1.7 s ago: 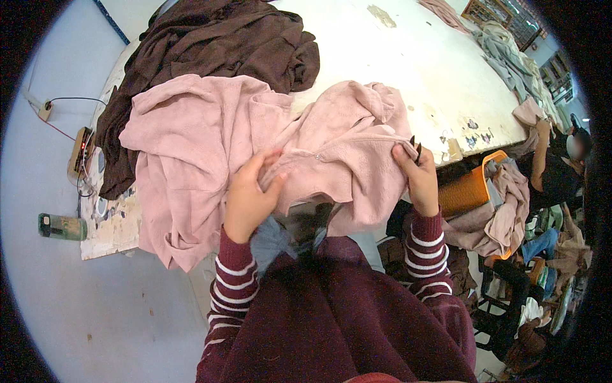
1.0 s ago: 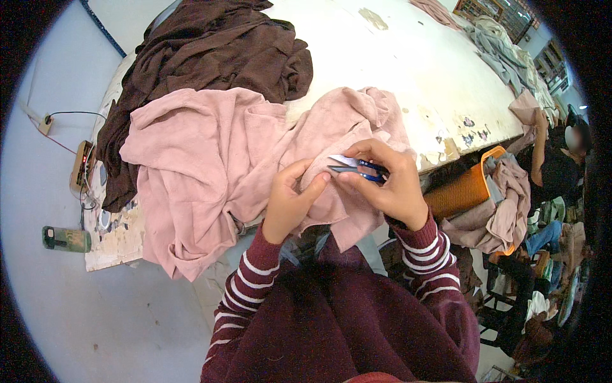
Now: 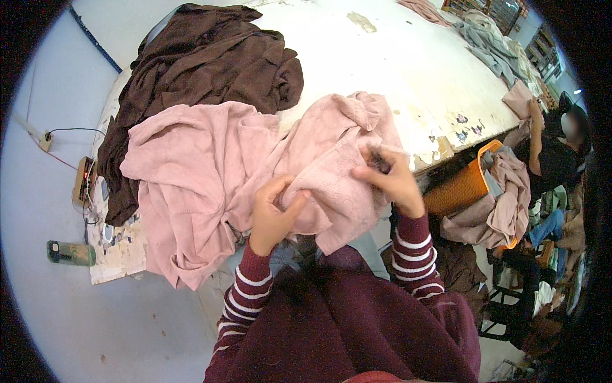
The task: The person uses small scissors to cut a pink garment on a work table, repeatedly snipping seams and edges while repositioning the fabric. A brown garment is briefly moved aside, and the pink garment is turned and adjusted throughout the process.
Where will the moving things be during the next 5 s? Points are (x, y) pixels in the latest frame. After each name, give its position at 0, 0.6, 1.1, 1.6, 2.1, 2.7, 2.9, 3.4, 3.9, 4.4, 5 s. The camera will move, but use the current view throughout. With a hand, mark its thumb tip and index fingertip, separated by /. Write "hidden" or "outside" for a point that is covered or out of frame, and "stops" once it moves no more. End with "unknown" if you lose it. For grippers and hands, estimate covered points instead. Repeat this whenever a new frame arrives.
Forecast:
pink garment: (268, 177) (261, 172) (253, 167) (253, 166) (256, 164) (207, 107) (223, 113) (239, 161) (245, 163) (253, 167) (246, 167)
small blue thread snips: (379, 160) (360, 153) (337, 172) (334, 173) (378, 139) (399, 65) (452, 40) (406, 181) (407, 203) (409, 221) (361, 197)
left hand: (305, 189)/(306, 178) (306, 160)/(296, 156) (300, 172)/(293, 165) (301, 175)/(294, 167) (310, 173)/(297, 164) unknown
right hand: (362, 156)/(362, 155) (329, 161)/(330, 121) (319, 176)/(325, 161) (318, 179)/(324, 164) (339, 141)/(338, 132) (389, 77)/(386, 53) (428, 42)/(424, 22) (401, 186)/(389, 172) (390, 204)/(390, 195) (411, 196)/(399, 207) (356, 197)/(347, 177)

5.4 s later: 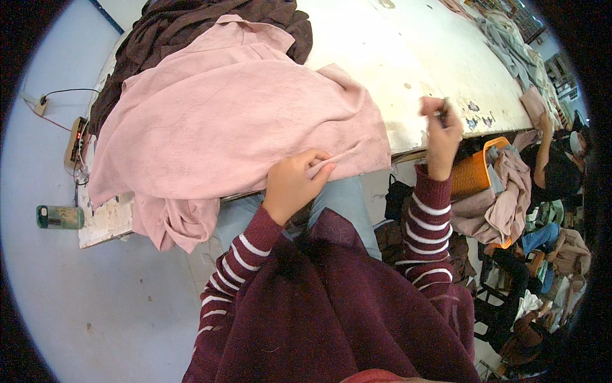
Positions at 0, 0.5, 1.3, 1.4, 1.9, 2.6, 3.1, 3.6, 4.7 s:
pink garment: (244, 124) (239, 125) (223, 126) (223, 126) (228, 121) (231, 125) (229, 126) (227, 128) (226, 130)
small blue thread snips: (444, 114) (457, 136) (408, 175) (398, 176) (409, 128) (329, 139) (328, 137) (370, 117) (331, 186)
left hand: (331, 165)/(325, 157) (326, 153)/(320, 152) (100, 357)/(102, 365) (107, 363)/(104, 370) (308, 176)/(305, 157) (299, 156)/(294, 145) (301, 156)/(300, 145) (295, 162)/(288, 147) (224, 226)/(227, 217)
right hand: (431, 110)/(427, 106) (441, 130)/(444, 120) (383, 166)/(398, 154) (378, 170)/(395, 155) (401, 107)/(394, 105) (319, 146)/(328, 134) (322, 142)/(330, 133) (347, 121)/(353, 97) (319, 191)/(316, 176)

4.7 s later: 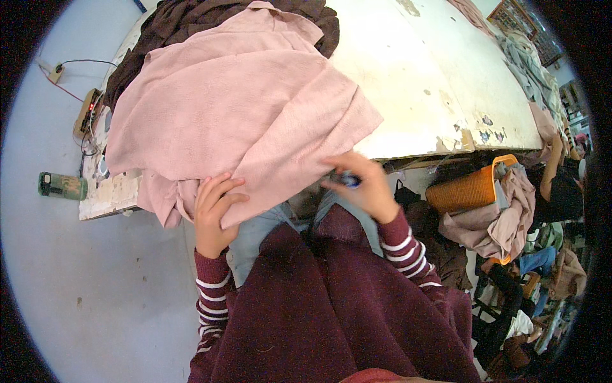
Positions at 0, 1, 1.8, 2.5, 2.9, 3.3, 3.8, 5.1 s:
pink garment: (244, 115) (225, 121) (242, 107) (240, 95) (288, 95) (246, 102) (298, 92) (300, 116)
small blue thread snips: (346, 179) (327, 174) (335, 68) (368, 101) (486, 55) (435, 4) hidden (356, 107)
left hand: (234, 209)/(239, 200) (150, 209)/(141, 203) (234, 85)/(212, 51) (211, 48)/(216, 64) (272, 72)/(264, 50) (366, 29)/outside (143, 57)/(153, 43) (286, 152)/(284, 131)
right hand: (334, 183)/(333, 168) (317, 173)/(316, 153) (313, 69)/(320, 86) (344, 111)/(341, 102) (473, 31)/(467, 29) (389, 20)/outside unknown

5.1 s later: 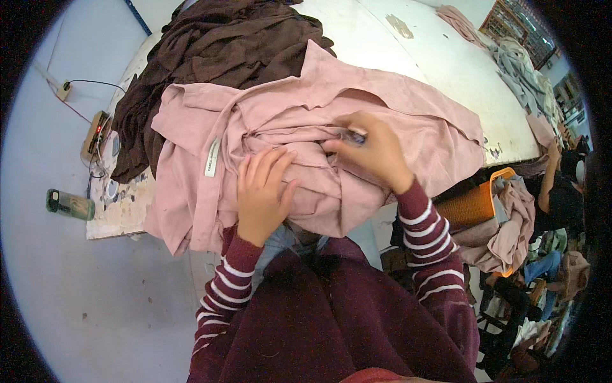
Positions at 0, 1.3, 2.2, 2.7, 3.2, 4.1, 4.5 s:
pink garment: (301, 144) (300, 149) (313, 152) (320, 147) (322, 149) (318, 145) (317, 147)
small blue thread snips: (353, 136) (432, 152) (397, 136) (395, 136) (359, 171) (359, 170) (366, 172)
left hand: (289, 182)/(286, 162) (312, 184)/(313, 173) (291, 183)/(279, 170) (335, 168)/(335, 161) (326, 156)/(324, 150) (328, 157)/(326, 151) (305, 150)/(301, 141)
right hand: (344, 141)/(344, 127) (408, 141)/(418, 125) (379, 134)/(378, 141) (377, 134)/(376, 146) (347, 174)/(353, 158) (344, 173)/(355, 165) (352, 177)/(361, 165)

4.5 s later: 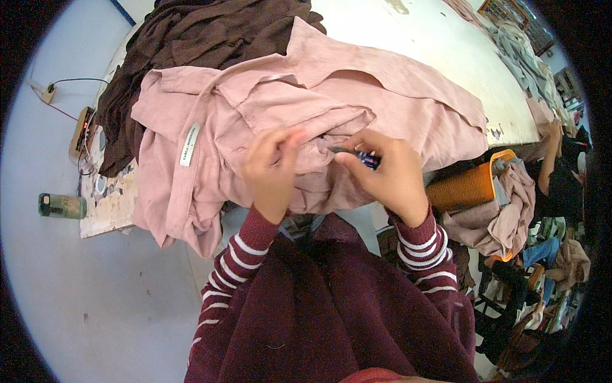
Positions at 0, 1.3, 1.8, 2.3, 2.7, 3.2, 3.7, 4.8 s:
pink garment: (304, 129) (301, 134) (299, 133) (298, 134) (287, 134) (287, 134) (272, 138) (271, 138)
small blue thread snips: (359, 156) (369, 148) (339, 171) (330, 184) (454, 148) (437, 149) (364, 161) (365, 112)
left hand: (292, 134)/(287, 124) (302, 164)/(306, 171) (296, 162)/(302, 178) (296, 162)/(312, 170) (249, 151)/(243, 137) (174, 177)/(171, 173) (254, 151)/(245, 135) (248, 168)/(246, 161)
right hand: (344, 162)/(353, 148) (351, 155)/(355, 130) (327, 176)/(333, 162) (321, 180)/(316, 161) (445, 131)/(449, 125) (422, 143)/(423, 136) (345, 155)/(341, 134) (348, 107)/(344, 98)

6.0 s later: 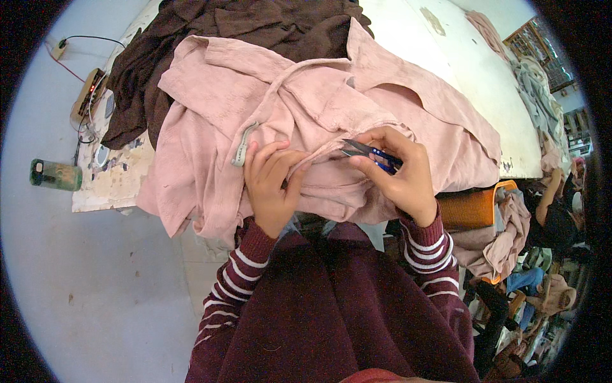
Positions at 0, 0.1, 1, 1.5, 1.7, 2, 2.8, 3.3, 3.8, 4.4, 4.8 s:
pink garment: (311, 132) (312, 132) (301, 134) (305, 133) (306, 132) (305, 134) (315, 133) (314, 134) (324, 129) (332, 136) (343, 141)
small blue thread snips: (372, 155) (365, 152) (358, 141) (373, 146) (353, 158) (367, 148) (365, 161) (351, 157) (376, 116) (429, 182) (440, 175)
left hand: (292, 162)/(286, 150) (292, 162)/(286, 150) (293, 164)/(287, 151) (286, 166)/(287, 154) (286, 166)/(288, 154) (286, 166)/(288, 155) (284, 164)/(289, 152) (281, 161)/(286, 149) (273, 154)/(284, 147) (263, 151)/(278, 144) (266, 152)/(260, 133)
right hand: (356, 160)/(361, 142) (353, 158)/(359, 143) (341, 148)/(344, 121) (352, 151)/(353, 121) (339, 169)/(341, 141) (347, 154)/(350, 134) (346, 170)/(351, 151) (335, 159)/(344, 149) (346, 112)/(343, 102) (411, 178)/(408, 158) (423, 173)/(426, 151)

